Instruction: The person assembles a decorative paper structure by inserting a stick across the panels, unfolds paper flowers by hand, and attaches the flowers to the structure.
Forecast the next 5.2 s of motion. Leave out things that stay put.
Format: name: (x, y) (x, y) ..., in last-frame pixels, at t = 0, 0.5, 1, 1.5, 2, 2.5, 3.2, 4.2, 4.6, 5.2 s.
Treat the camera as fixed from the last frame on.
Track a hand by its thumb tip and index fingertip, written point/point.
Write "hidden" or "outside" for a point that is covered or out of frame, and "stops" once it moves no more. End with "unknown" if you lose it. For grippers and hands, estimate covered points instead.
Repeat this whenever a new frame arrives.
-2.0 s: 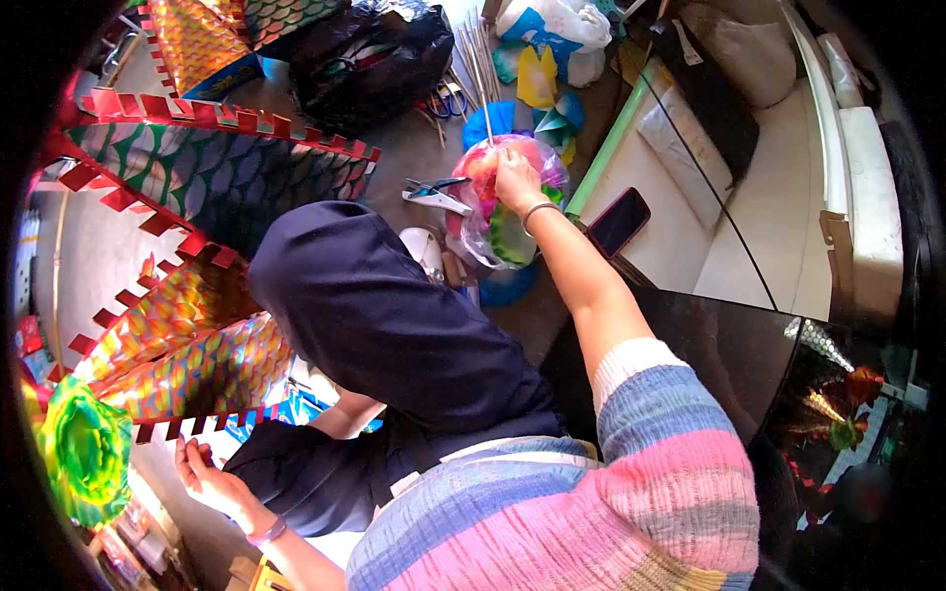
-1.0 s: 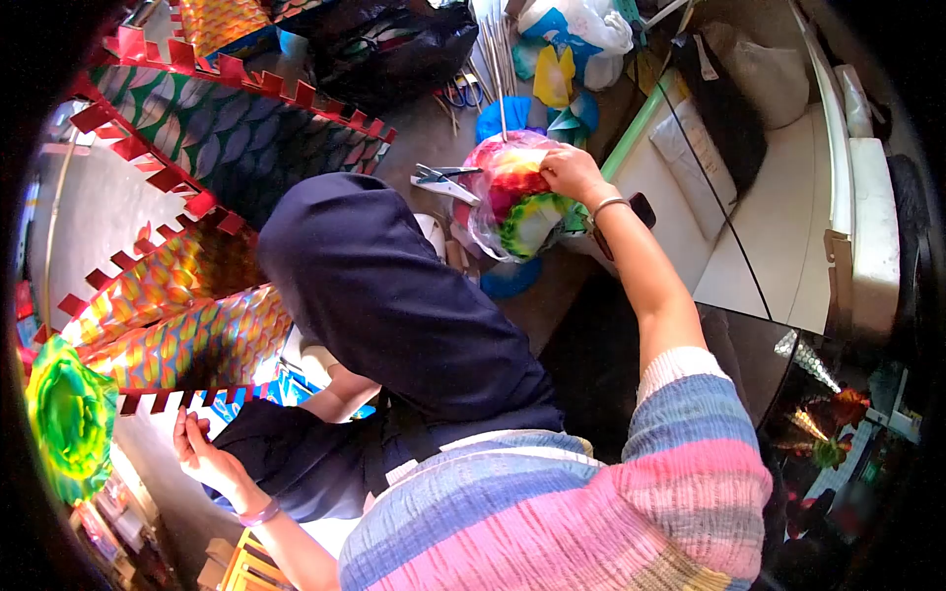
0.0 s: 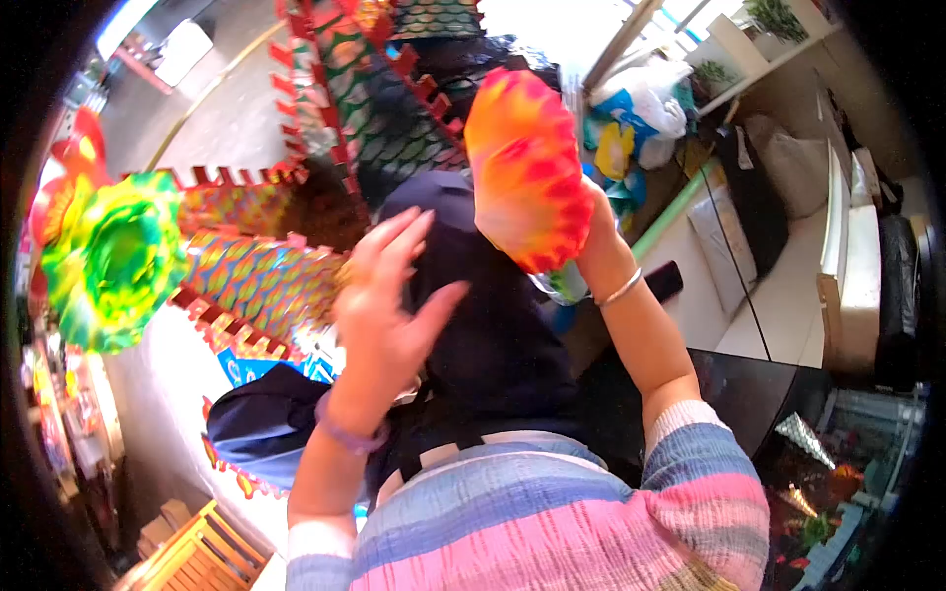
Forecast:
red-orange paper flower: (526, 170) (437, 177) (394, 162) (436, 195) (392, 221) (338, 192) (303, 286) (345, 300) (354, 283) (383, 211)
folded red-orange paper flower: hidden hidden hidden hidden hidden hidden hidden hidden (368, 374) (404, 334)
left hand: (459, 284)/(430, 221) (439, 216)/(417, 194) (397, 203)/(328, 145) (430, 242)/(413, 215) (406, 274)/(389, 270) (313, 268)/(337, 240) (332, 318)/(324, 275) (361, 319)/(367, 300) (370, 312)/(298, 243) (388, 308)/(382, 283)
right hand: (553, 167)/(526, 156) (488, 244)/(484, 195) (595, 226)/(596, 219) (492, 187)/(465, 174) (433, 208)/(417, 202) (410, 239)/(402, 214) (386, 295)/(373, 293) (387, 283)/(389, 274) (403, 286)/(396, 273) (418, 218)/(415, 205)

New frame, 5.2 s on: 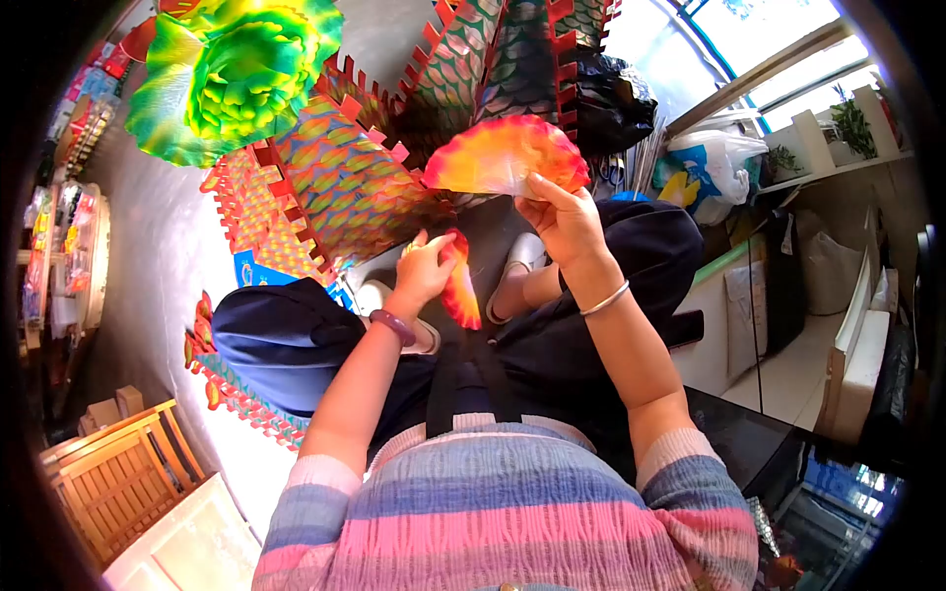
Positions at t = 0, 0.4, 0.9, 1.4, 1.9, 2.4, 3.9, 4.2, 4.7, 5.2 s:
red-orange paper flower: (506, 157) (467, 153) (441, 166) (432, 210) (430, 201) (434, 200) (426, 201) (423, 204) (412, 204) (400, 216)
folded red-orange paper flower: (460, 284) (401, 311) stops
left hand: (448, 256)/(450, 231) (483, 207)/(487, 193) (461, 198)/(465, 197) (464, 224)/(465, 216) (456, 221)/(456, 217) (454, 210)/(452, 209) (426, 239)/(431, 227) (433, 241)/(435, 233) (422, 227)/(420, 221) (383, 224)/(389, 197)
right hand: (537, 175)/(536, 163) (510, 175)/(508, 168) (523, 175)/(558, 139) (470, 222)/(468, 207) (468, 224)/(465, 211) (462, 215)/(464, 209) (454, 204)/(450, 188) (450, 206)/(453, 191) (454, 204)/(452, 168) (430, 274)/(421, 260)

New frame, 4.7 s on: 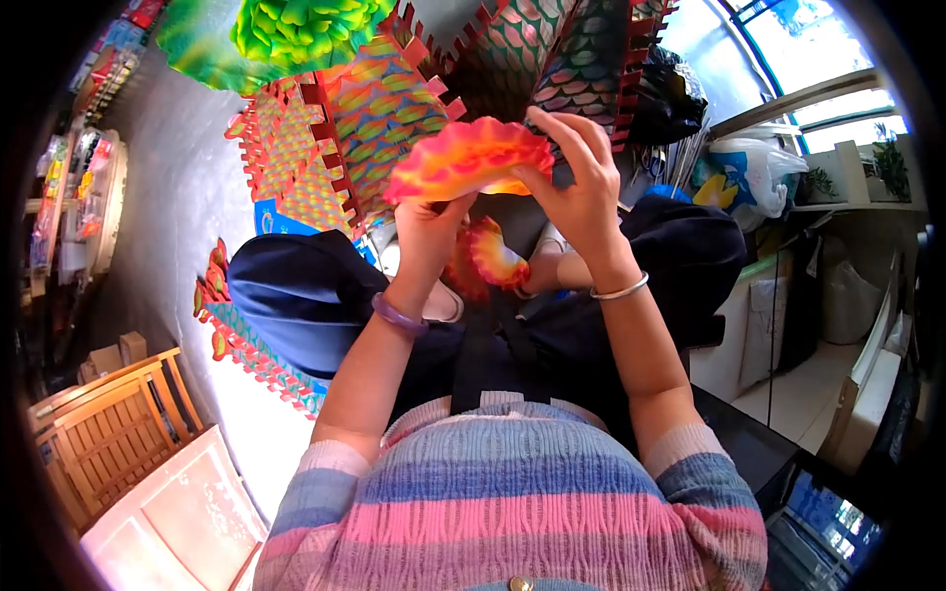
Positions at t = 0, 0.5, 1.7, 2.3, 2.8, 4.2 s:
red-orange paper flower: (470, 163) (458, 174) (459, 184) (455, 179) (462, 181) (467, 182)
left hand: (474, 190)/(473, 183) (436, 181)/(443, 153) (423, 179)/(437, 147) (427, 180)/(431, 148) (411, 176)/(433, 146) (426, 182)/(438, 148)
right hand: (520, 169)/(526, 130) (487, 239)/(481, 223) (504, 174)/(505, 148) (506, 202)/(511, 193) (508, 197)/(504, 183) (507, 184)/(521, 161)

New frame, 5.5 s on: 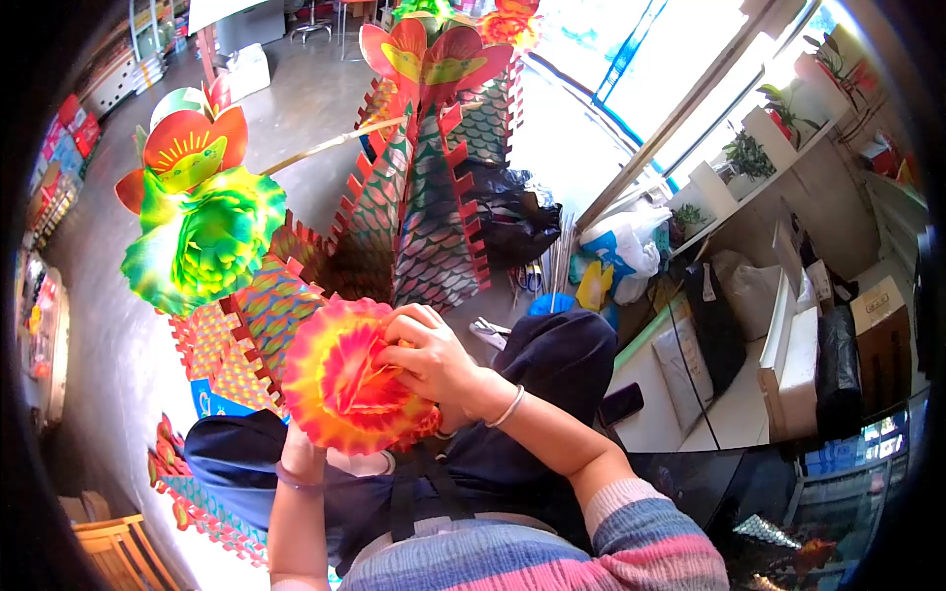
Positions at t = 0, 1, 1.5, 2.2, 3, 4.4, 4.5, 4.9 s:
red-orange paper flower: (355, 375) (359, 378) (382, 366) (363, 392) (422, 311) (468, 140) (470, 151) (500, 206)
green scale-patterned paper cone: (411, 207) (411, 207) (411, 207) (411, 207) (411, 207) (426, 271) (428, 280) (451, 306)
left hand: (323, 374)/(340, 350) (348, 376)/(351, 370) (336, 399)/(349, 375) (301, 359)/(331, 333) (374, 298)/(395, 278) (456, 174)/(411, 139) (459, 178)/(419, 152) (449, 222)/(464, 185)
right hand: (396, 374)/(385, 361) (397, 367)/(387, 352) (373, 337)/(350, 341) (369, 315)/(355, 309) (442, 270)/(429, 263) (485, 102)/(470, 105) (481, 116)/(467, 119) (503, 175)/(501, 154)

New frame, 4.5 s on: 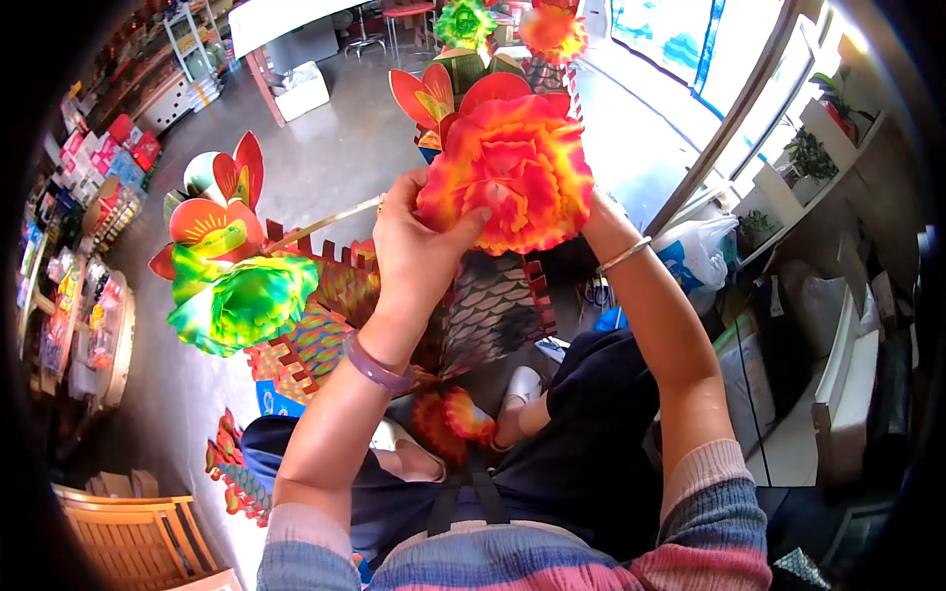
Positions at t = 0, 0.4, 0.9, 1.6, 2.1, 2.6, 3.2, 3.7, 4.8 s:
red-orange paper flower: (507, 174) (532, 235) (527, 271) (509, 269) (516, 271) (504, 267) (496, 277) (502, 272) (515, 281)
green scale-patterned paper cone: (480, 300) (495, 334) (495, 346) (499, 341) (507, 344) (500, 339) (493, 350) (495, 348) (437, 367)
left hand: (487, 209)/(448, 183) (480, 255)/(491, 217) (472, 267)/(488, 242) (465, 266)/(476, 231) (463, 268)/(472, 239) (455, 265)/(458, 236) (449, 276)/(456, 243) (451, 273)/(453, 242) (451, 267)/(442, 261)
right hand: (520, 134)/(507, 138) (536, 202)/(534, 179) (532, 215)/(519, 207) (550, 260)/(545, 249) (559, 238)/(559, 225) (517, 234)/(508, 237) (532, 270)/(541, 262) (533, 230)/(532, 209) (541, 201)/(503, 188)

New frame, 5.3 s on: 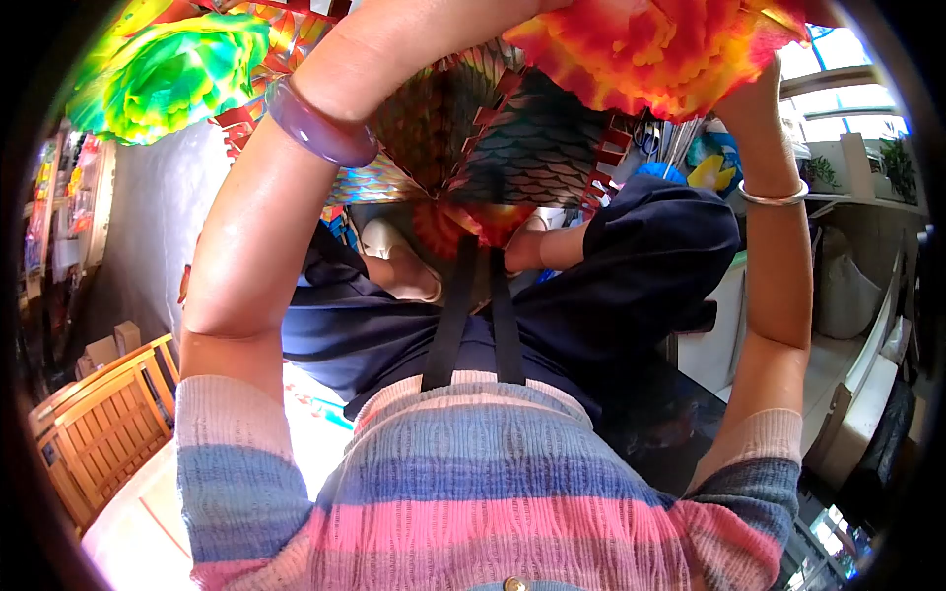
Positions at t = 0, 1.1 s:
red-orange paper flower: (658, 44) (646, 5)
green scale-patterned paper cone: (503, 133) (545, 110)
right hand: (677, 17)/outside (709, 37)/(708, 15)

